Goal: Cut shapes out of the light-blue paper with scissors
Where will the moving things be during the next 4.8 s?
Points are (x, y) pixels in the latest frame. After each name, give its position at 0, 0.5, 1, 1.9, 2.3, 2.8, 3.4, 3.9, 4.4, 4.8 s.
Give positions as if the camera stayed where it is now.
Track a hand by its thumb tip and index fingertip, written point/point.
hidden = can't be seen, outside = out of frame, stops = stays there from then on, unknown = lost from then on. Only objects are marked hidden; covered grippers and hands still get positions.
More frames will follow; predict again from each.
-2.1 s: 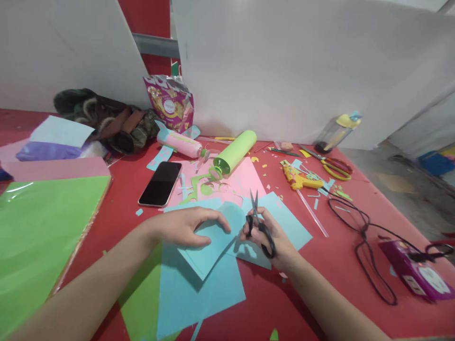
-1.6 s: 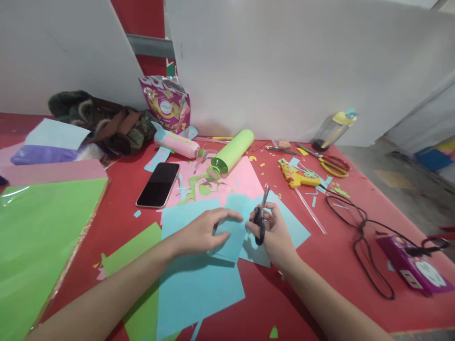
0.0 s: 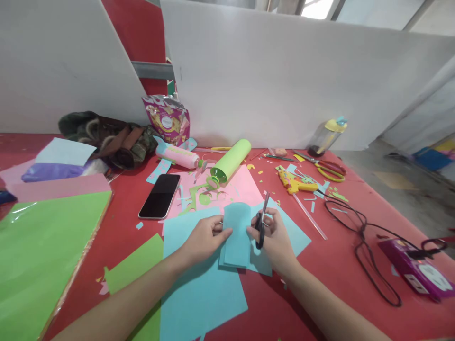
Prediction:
black-handled scissors: (262, 223) (258, 227) (255, 227) (233, 216) stops
folded light-blue paper piece: (235, 235) (238, 234) (228, 217) (209, 173) stops
left hand: (234, 230)/(227, 233) (234, 233)/(232, 216) (226, 221)/(231, 219) (212, 185)/(212, 176) (209, 187)/(210, 177) (208, 187)/(209, 177) (208, 188)/(209, 177) stops
right hand: (247, 227)/(261, 215) (244, 232)/(258, 218) (244, 228)/(252, 220) (235, 219)/(224, 213) (232, 219)/(225, 215) (231, 217)/(225, 217) (229, 216)/(225, 217) (230, 217)/(226, 216) stops

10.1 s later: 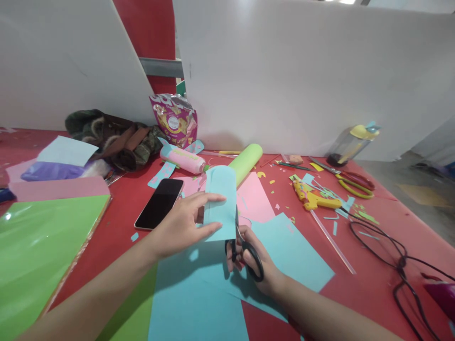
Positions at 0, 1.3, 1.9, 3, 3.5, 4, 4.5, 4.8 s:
right hand: (246, 251)/(232, 242) (245, 246)/(238, 237) (241, 244)/(236, 236) stops

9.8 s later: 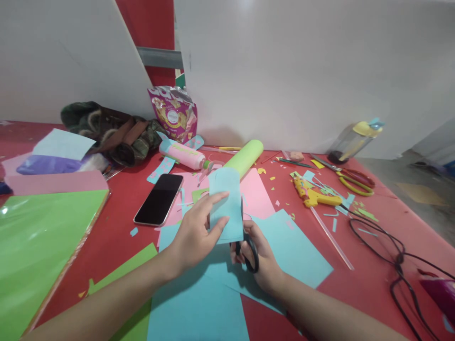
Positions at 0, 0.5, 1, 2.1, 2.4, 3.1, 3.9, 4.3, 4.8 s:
folded light-blue paper piece: (226, 205) (226, 205) (225, 205) (225, 204) (225, 204) (229, 210) (233, 215) stops
left hand: (225, 214)/(227, 195) (225, 215)/(226, 194) (225, 215)/(227, 194) (223, 214)/(225, 193) (224, 214)/(226, 193) (227, 218)/(229, 198) (229, 224)/(234, 203) stops
right hand: (244, 240)/(238, 232) (241, 240)/(238, 231) (241, 241)/(238, 231) (239, 240)/(240, 232) (243, 242)/(239, 233) (251, 242)/(239, 230) (253, 236)/(242, 226) stops

